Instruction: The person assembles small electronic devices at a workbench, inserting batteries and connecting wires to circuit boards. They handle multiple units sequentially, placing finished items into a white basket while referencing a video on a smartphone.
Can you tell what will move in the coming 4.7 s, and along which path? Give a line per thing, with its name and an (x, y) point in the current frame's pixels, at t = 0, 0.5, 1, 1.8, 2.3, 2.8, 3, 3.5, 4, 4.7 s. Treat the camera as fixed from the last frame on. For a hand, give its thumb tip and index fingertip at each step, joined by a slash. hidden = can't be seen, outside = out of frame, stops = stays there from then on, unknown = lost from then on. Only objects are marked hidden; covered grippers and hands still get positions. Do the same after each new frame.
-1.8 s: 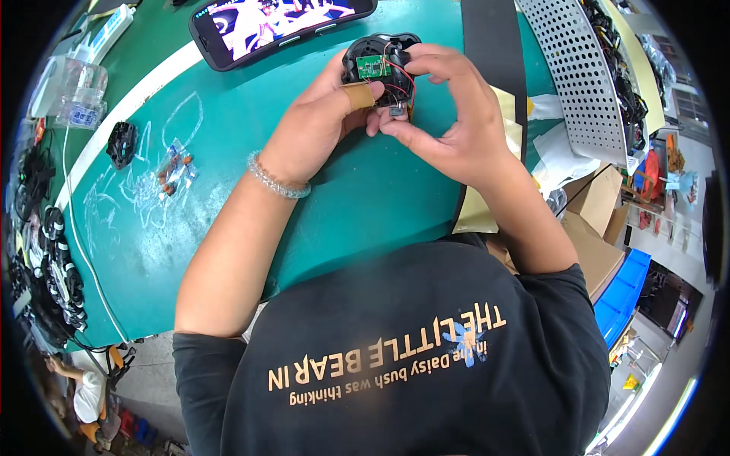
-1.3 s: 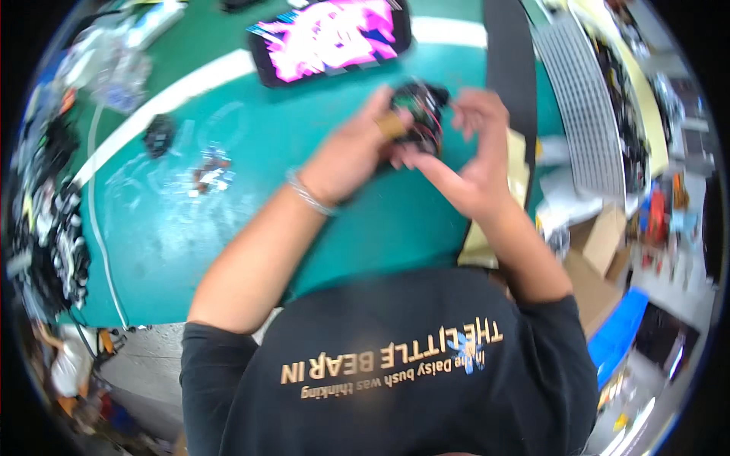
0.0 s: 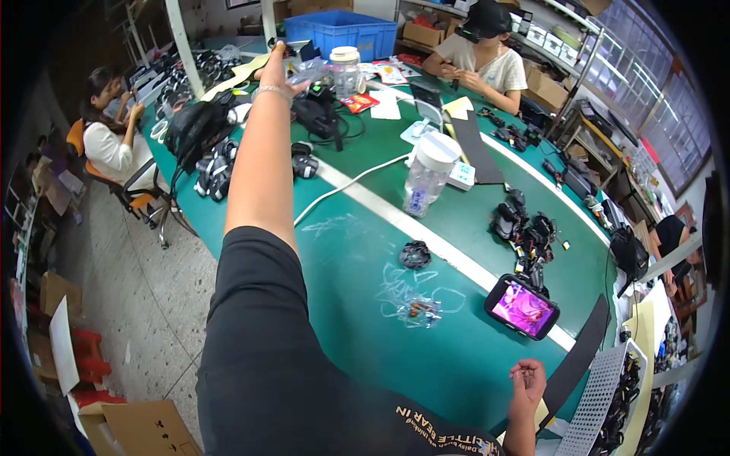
black electronic device with circuit board and wired battery: (529, 275) (529, 275) (529, 275) (588, 280) (527, 362) (518, 370) (507, 365) (509, 366) (511, 369) (494, 377)
left hand: (280, 42)/(277, 56) (409, 248)/(413, 238) (472, 378)/(480, 373) (476, 358)/(478, 350) (510, 329)/(523, 332) (506, 385)/(510, 353) (501, 378)/(502, 361) (501, 379)/(507, 361) (498, 376)/(497, 362) (490, 367)/(496, 369)
right hand: (516, 372)/(521, 363) (529, 368)/(534, 362) (546, 281)/(550, 273) (619, 274)/(611, 255) (552, 356)/(539, 331) (534, 379)/(534, 354) (518, 376)/(526, 363) (510, 377)/(531, 359) (513, 378)/(535, 365) (506, 372)/(516, 364)

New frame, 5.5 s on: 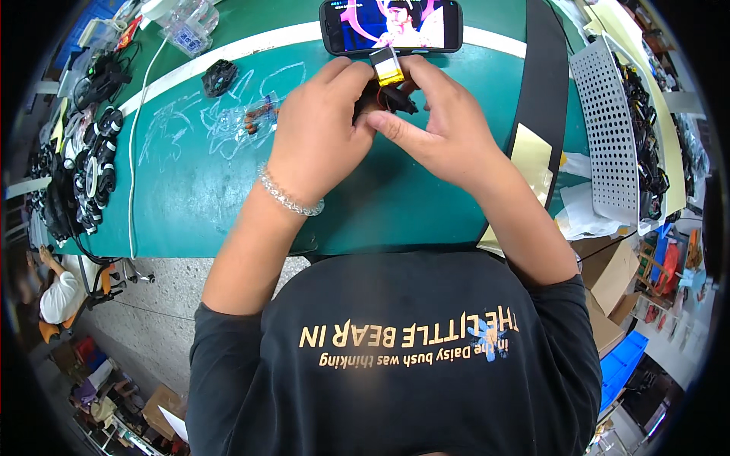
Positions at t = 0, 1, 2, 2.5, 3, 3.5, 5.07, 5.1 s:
black electronic device with circuit board and wired battery: (388, 93) (404, 134) (398, 99) (410, 88) (427, 125) (423, 110) (430, 138) (429, 139)
left hand: (368, 104)/(368, 87) (405, 108)/(420, 104) (392, 85)/(393, 88) (401, 97)/(397, 82) (421, 131)/(413, 119) (424, 109)/(416, 101) (421, 152)/(416, 119) (421, 151)/(416, 120)
right hand: (375, 118)/(392, 72) (394, 82)/(394, 70) (435, 107)/(433, 91) (449, 89)/(436, 78) (441, 115)/(437, 106) (432, 104)/(429, 95) (433, 112)/(436, 110) (432, 112)/(436, 110)

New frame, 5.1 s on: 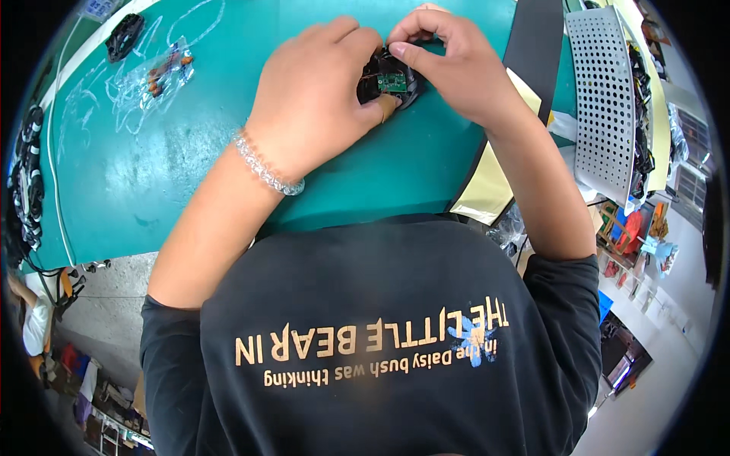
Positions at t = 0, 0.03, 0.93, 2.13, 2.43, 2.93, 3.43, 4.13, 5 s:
black electronic device with circuit board and wired battery: (390, 80) (390, 80) (392, 81) (404, 72) (420, 82) (419, 78) (438, 104) (401, 64) (399, 66)
left hand: (377, 97)/(372, 55) (377, 96)/(372, 55) (390, 95)/(379, 60) (399, 99)/(381, 64) (415, 108)/(387, 96) (398, 104)/(384, 83) (400, 124)/(396, 92) (407, 85)/(385, 84) (403, 82)/(375, 87)
right hand: (396, 46)/(401, 44) (395, 47)/(401, 44) (398, 44)/(407, 42) (408, 74)/(423, 66) (420, 80)/(440, 72) (424, 83)/(429, 50) (447, 104)/(441, 78) (420, 54)/(434, 32) (418, 50)/(416, 52)

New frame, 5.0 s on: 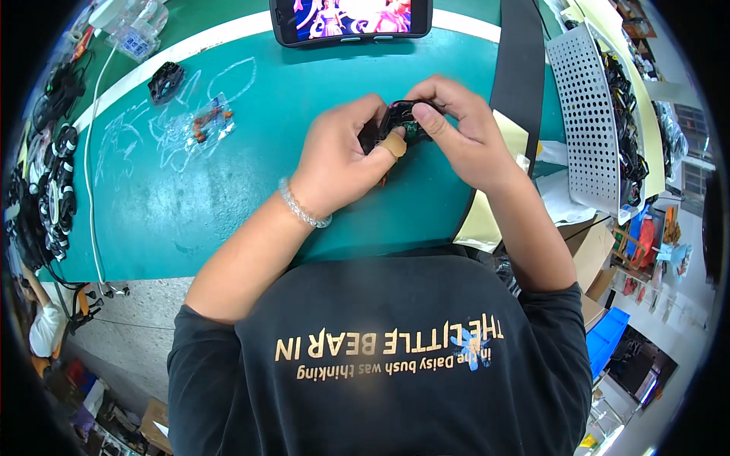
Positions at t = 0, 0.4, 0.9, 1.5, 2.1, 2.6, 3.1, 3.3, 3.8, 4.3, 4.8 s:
black electronic device with circuit board and wired battery: (400, 123) (396, 124) (405, 130) (397, 128) (394, 101) (394, 95) (372, 119) (370, 121) (366, 110) (381, 106) (386, 120)
left hand: (404, 136)/(383, 141) (392, 141)/(380, 135) (390, 146)/(384, 133) (403, 142)/(386, 140) (395, 110)/(381, 111) (393, 128)/(378, 84) (403, 145)/(388, 98) (404, 137)/(374, 80) (389, 113)/(394, 106) (404, 124)/(398, 100) (400, 121)/(406, 109)
right hand: (413, 110)/(413, 110) (416, 112)/(401, 109) (424, 125)/(410, 109) (408, 124)/(417, 107) (393, 112)/(389, 100) (412, 97)/(414, 79) (411, 107)/(383, 84) (401, 104)/(391, 89) (385, 99)/(375, 45) (398, 101)/(400, 87) (413, 118)/(418, 102)

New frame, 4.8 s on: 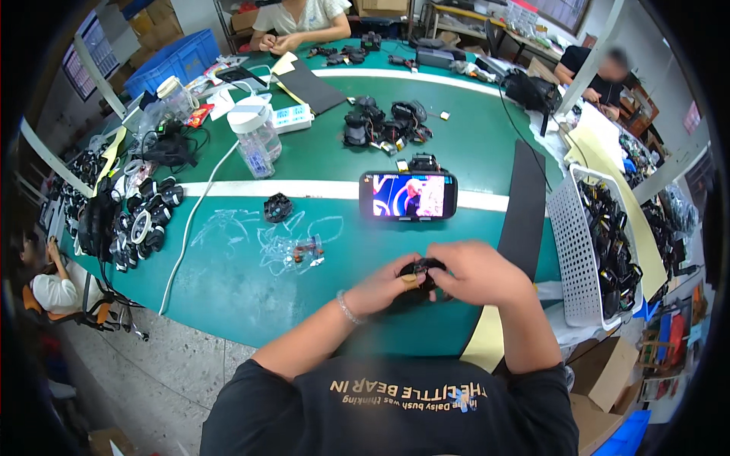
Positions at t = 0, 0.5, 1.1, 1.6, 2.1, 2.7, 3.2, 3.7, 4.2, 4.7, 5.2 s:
black electronic device with circuit board and wired battery: (420, 275) (412, 255) (407, 257) (420, 272) (419, 299) (420, 286) (412, 294) (413, 292) (411, 293) (406, 289) (399, 287)
small black foam tape strip: hidden hidden hidden hidden hidden hidden hidden hidden (535, 260) (477, 257) (441, 258)
left hand: (428, 276)/(433, 268) (408, 258)/(410, 243) (409, 255)/(413, 246) (421, 275)/(432, 253) (432, 296)/(434, 290) (419, 280)/(420, 285) (416, 271)/(420, 279) (415, 269)/(417, 277) (414, 268)/(418, 276) (406, 261)/(413, 264) (397, 254)/(396, 248)
right hand: (435, 274)/(439, 264) (429, 288)/(432, 246) (436, 271)/(445, 257) (452, 271)/(455, 268) (436, 294)/(441, 290) (527, 306)/(535, 287) (527, 296)/(526, 292) (535, 270)/(534, 267) (544, 258)/(539, 252) (482, 262)/(489, 260) (447, 261)/(439, 253)

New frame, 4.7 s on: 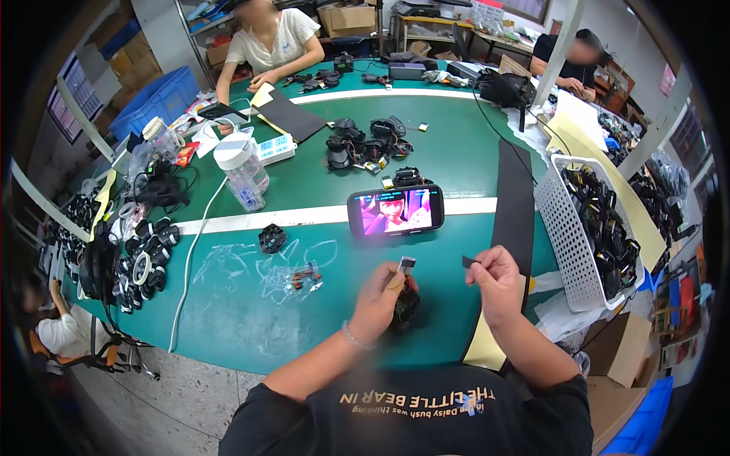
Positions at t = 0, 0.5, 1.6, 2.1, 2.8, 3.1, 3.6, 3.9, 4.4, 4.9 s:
black electronic device with circuit board and wired battery: (405, 302) (397, 301) (402, 301) (403, 303) (405, 298) (407, 303) (409, 307) (407, 317) (403, 325) (408, 331)
small black foam tape strip: (469, 262) (434, 269) (414, 276) (414, 276) (419, 275) (418, 293) (410, 294) (413, 302) (404, 333) (410, 334)
left hand: (401, 275)/(408, 278) (391, 270)/(390, 265) (400, 283)/(392, 275) (401, 286)/(393, 275) (398, 292)/(397, 278) (403, 298)/(404, 285) (396, 293)/(401, 281) (399, 297)/(408, 296) (399, 318)/(407, 317) (406, 328)/(415, 333)
right hand: (474, 266)/(482, 264) (440, 271)/(431, 264) (410, 281)/(416, 269) (410, 281)/(415, 267) (406, 287)/(415, 270) (406, 301)/(417, 282) (416, 297)/(429, 282) (417, 299)/(425, 291) (409, 328)/(421, 317) (416, 333)/(421, 306)

